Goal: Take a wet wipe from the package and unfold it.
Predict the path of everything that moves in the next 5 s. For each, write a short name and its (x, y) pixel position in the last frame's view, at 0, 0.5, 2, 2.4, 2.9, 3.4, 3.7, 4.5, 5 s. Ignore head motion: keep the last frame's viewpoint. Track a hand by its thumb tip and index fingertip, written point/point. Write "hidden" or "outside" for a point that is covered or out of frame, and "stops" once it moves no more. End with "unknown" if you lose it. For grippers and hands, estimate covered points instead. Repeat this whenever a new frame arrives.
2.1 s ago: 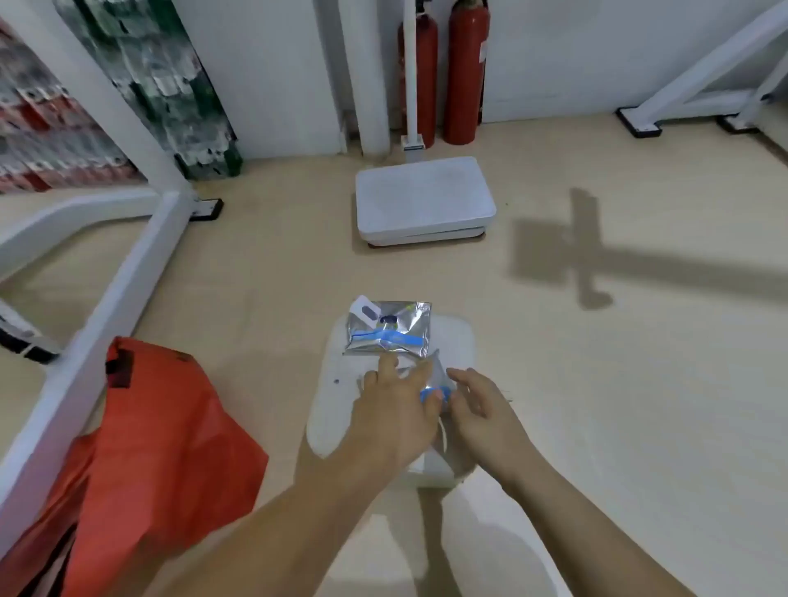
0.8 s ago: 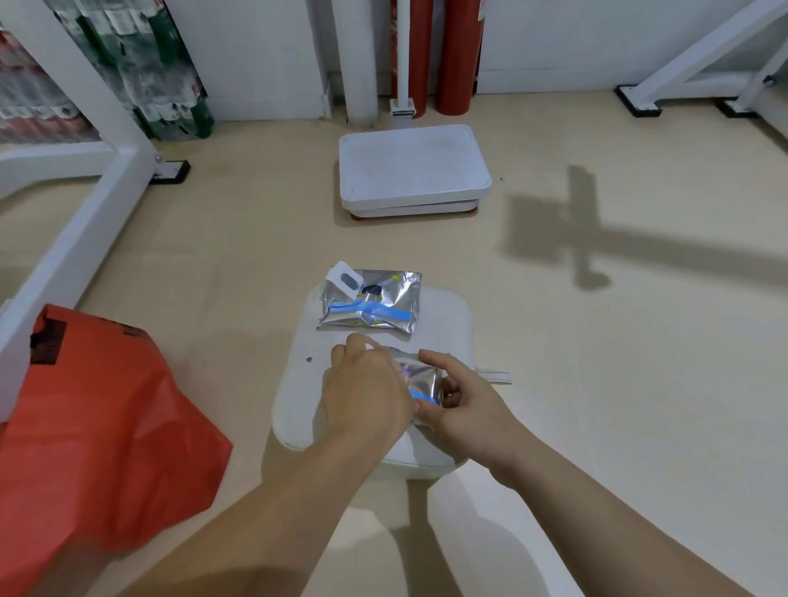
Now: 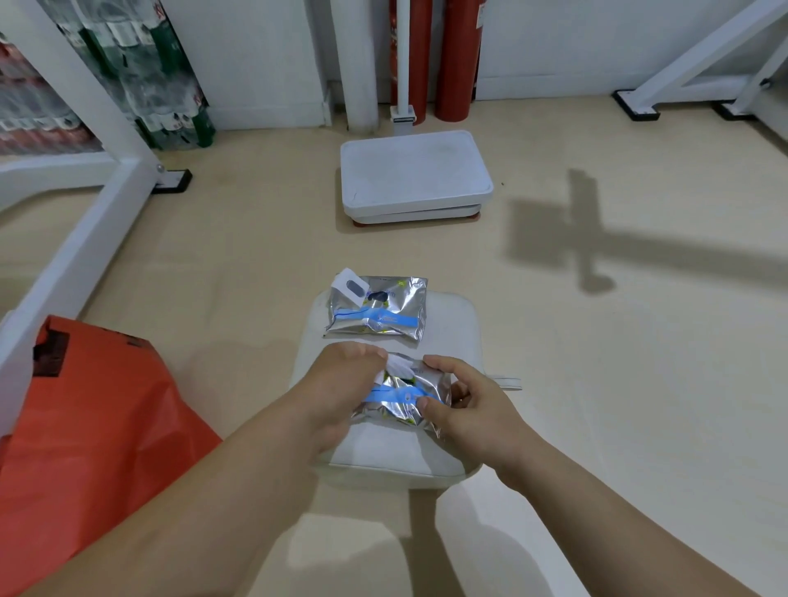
silver and blue wet wipe package: (400, 394) (427, 399) (392, 397) stops
white wet wipe: (398, 368) (421, 366) (549, 361) hidden hidden hidden hidden hidden hidden
left hand: (391, 351)/(395, 372) (421, 361)/(415, 368) (537, 336)/(540, 298) unknown
right hand: (417, 396)/(420, 358) (415, 401)/(419, 363) (567, 343)/(513, 378) unknown

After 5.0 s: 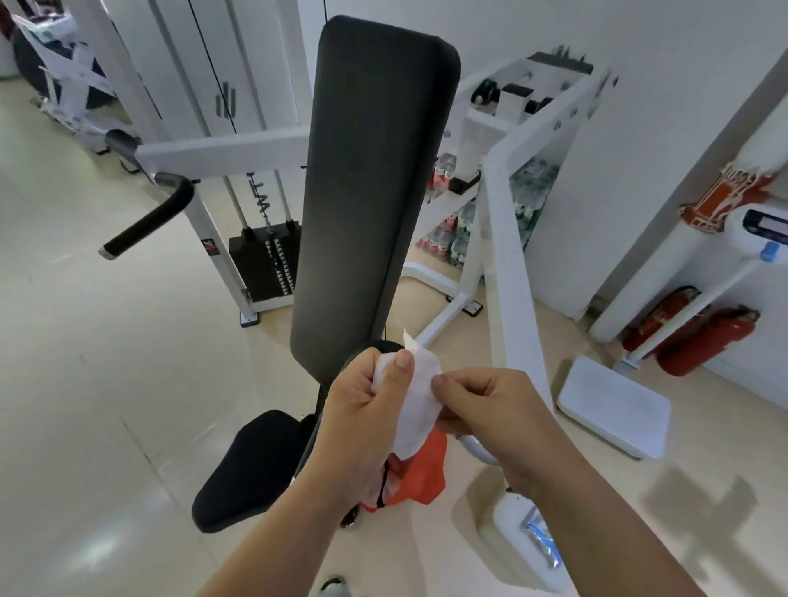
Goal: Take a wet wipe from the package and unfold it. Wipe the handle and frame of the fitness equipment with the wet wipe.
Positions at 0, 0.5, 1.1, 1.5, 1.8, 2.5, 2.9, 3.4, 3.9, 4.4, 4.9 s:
white wet wipe: (415, 396) (403, 400) (343, 358) (416, 383) (445, 413) (409, 360) (415, 375) (406, 363) (380, 371) (418, 375) (426, 386)
left hand: (406, 357)/(409, 379) (383, 357)/(396, 375) (335, 299)/(341, 310) (467, 419)/(455, 415) (425, 409)/(427, 404) (388, 355)/(398, 357) (448, 409)/(456, 412) (433, 396)/(436, 404) (388, 359)/(399, 362) (448, 410)/(460, 414) (458, 432)/(468, 431)
right hand: (437, 376)/(423, 393) (455, 370)/(436, 365) (511, 339)/(508, 358) (503, 373)/(504, 367) (499, 369)/(504, 372) (504, 370)/(520, 337) (505, 369)/(521, 335) (506, 365)/(544, 337) stops

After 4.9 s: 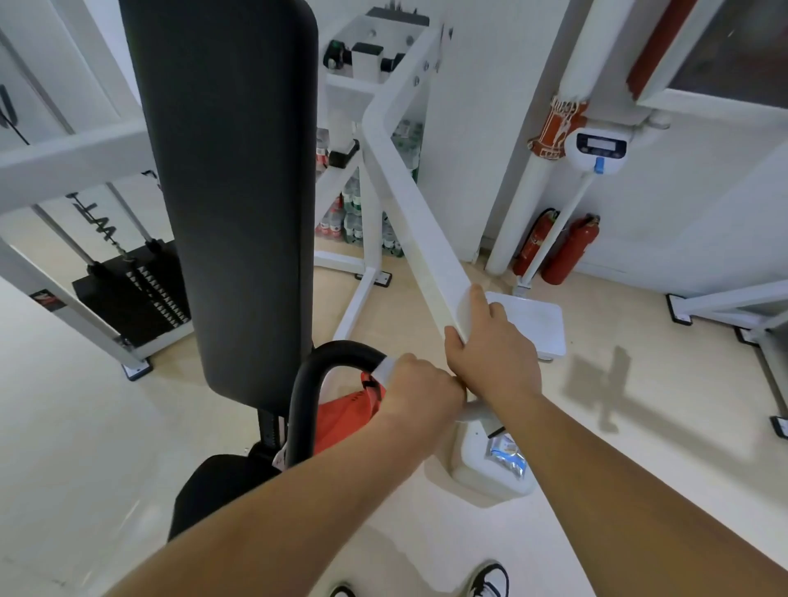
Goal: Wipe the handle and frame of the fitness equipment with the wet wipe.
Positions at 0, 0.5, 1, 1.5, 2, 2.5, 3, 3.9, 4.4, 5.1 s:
white wet wipe: (387, 372) (413, 385) (428, 394) (408, 382) (322, 376) (320, 423) (318, 416) (324, 416) (325, 428) (357, 345)
left hand: (432, 403)/(441, 399) (383, 372)/(405, 360) (398, 376)/(415, 369) (391, 374)/(403, 365) (331, 375)/(309, 378) (325, 422)/(313, 414) (328, 411)/(310, 407) (326, 413)/(316, 410) (329, 423)/(319, 419) (332, 360)/(340, 338)
right hand: (456, 324)/(480, 283) (454, 323)/(479, 281) (454, 323)/(478, 282) (456, 324)/(476, 285) (441, 358)/(462, 304) (440, 357)/(461, 307) (431, 367)/(440, 331) (442, 414)/(463, 402) stops

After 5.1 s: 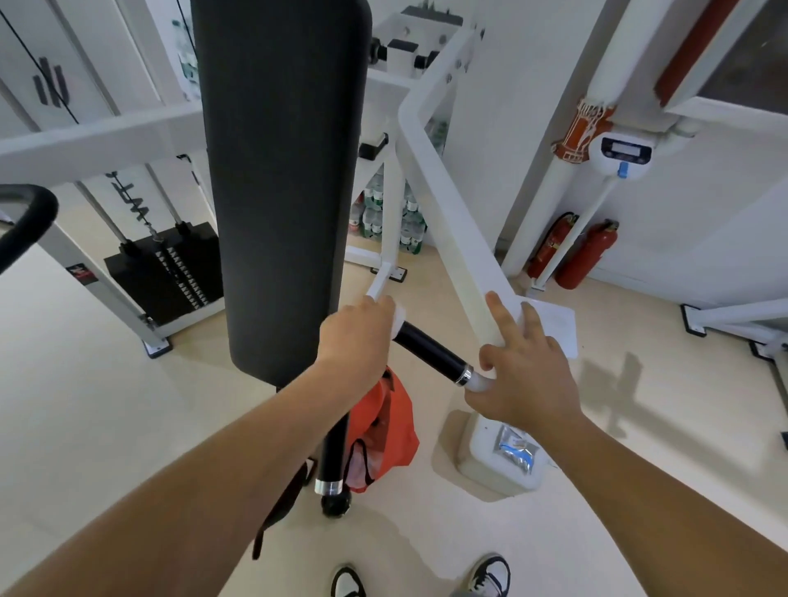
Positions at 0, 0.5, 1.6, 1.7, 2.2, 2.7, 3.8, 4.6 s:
white wet wipe: (394, 320) (430, 361) (470, 378) (472, 379) (466, 376) (425, 345) (421, 340) (364, 332)
left hand: (370, 332)/(379, 313) (411, 370)/(423, 343) (426, 369)/(439, 369) (431, 367)/(442, 366) (441, 368)/(445, 367) (390, 331)/(404, 326) (391, 331)/(404, 325) (364, 344)/(352, 337)

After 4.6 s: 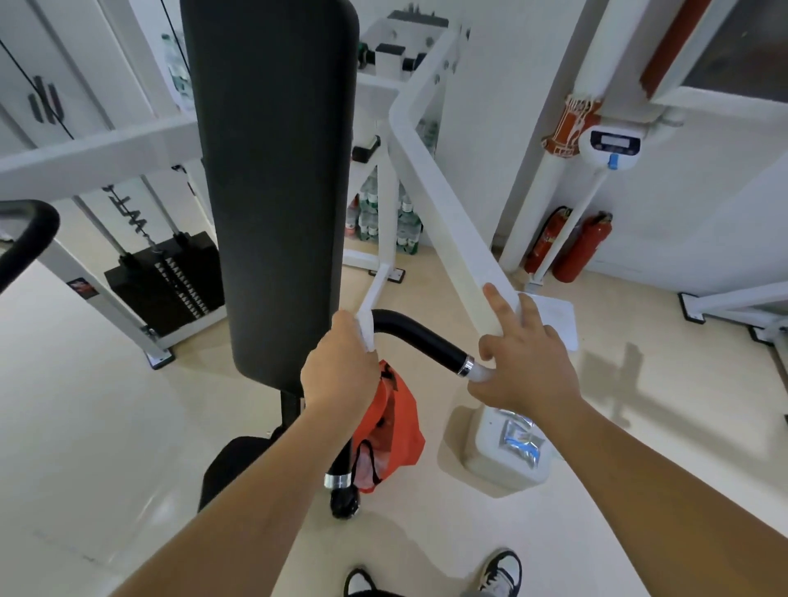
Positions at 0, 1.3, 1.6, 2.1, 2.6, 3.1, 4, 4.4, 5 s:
white wet wipe: (364, 329) (354, 327) (354, 433) (348, 462) (350, 337) (426, 363) outside outside outside
left hand: (366, 341)/(353, 333) (376, 330)/(369, 327) (379, 418)/(369, 438) (382, 447)/(377, 451) (369, 342)/(350, 335) (465, 371)/(470, 371) outside outside outside
right hand: (473, 380)/(484, 364) (474, 381)/(487, 366) (474, 379)/(486, 365) (474, 380)/(486, 366) (474, 381)/(488, 368) (485, 383)/(489, 367) outside outside outside

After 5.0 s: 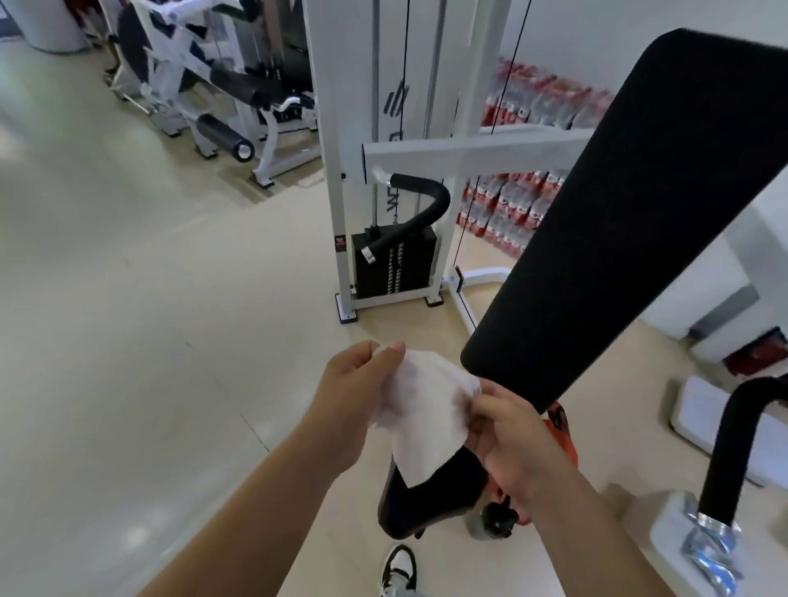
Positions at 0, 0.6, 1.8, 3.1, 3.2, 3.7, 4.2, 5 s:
white wet wipe: (426, 409) (366, 242) (422, 180) (445, 195) (433, 189) (440, 190) (447, 202) (428, 189)
left hand: (405, 343)/(395, 370) (359, 188)/(367, 203) (388, 151)/(413, 135) (405, 156)/(423, 128) stops
right hand: (464, 410)/(448, 388) (392, 217)/(378, 223) (385, 174)/(403, 174) (417, 188)/(416, 192) (401, 177)/(402, 183) (413, 186)/(409, 185) (431, 199)/(435, 200) (396, 179)/(395, 185)

